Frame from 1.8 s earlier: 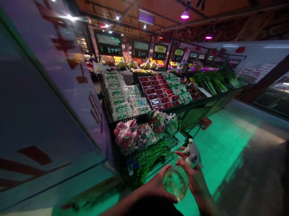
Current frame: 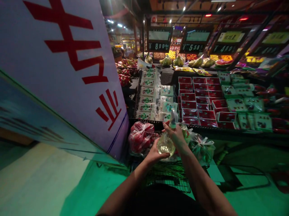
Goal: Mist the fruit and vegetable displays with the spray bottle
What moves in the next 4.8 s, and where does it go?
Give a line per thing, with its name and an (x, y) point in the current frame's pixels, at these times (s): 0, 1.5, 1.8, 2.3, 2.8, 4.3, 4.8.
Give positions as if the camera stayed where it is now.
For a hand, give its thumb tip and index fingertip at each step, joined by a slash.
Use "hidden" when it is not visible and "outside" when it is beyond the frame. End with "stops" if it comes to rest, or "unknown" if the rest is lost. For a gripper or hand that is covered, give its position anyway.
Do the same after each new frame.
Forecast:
clear spray bottle: (168, 139) (175, 164) (166, 164) (251, 174) (261, 169) (227, 131) (234, 124)
left hand: (169, 155)/(164, 138) (174, 188)/(171, 163) (171, 181)/(163, 163) (264, 200)/(233, 171) (278, 197)/(241, 169) (241, 148)/(214, 134) (245, 138)/(225, 128)
right hand: (163, 123)/(165, 124) (169, 149)/(174, 148) (158, 153)/(161, 149) (248, 155)/(245, 156) (262, 152)/(256, 153) (224, 119)/(220, 119) (231, 111)/(228, 111)

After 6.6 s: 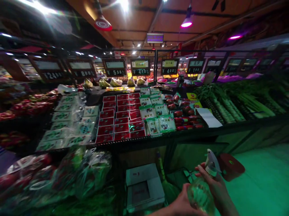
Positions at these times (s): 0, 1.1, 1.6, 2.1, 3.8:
clear spray bottle: (203, 186) (168, 153) (229, 156) outside (267, 122)
left hand: outside/(194, 189) (173, 161)/(165, 157) (235, 168)/(217, 157) outside (280, 125)/(257, 124)
right hand: (197, 166)/(200, 164) (160, 140)/(164, 139) (222, 139)/(222, 140) outside (255, 112)/(253, 116)

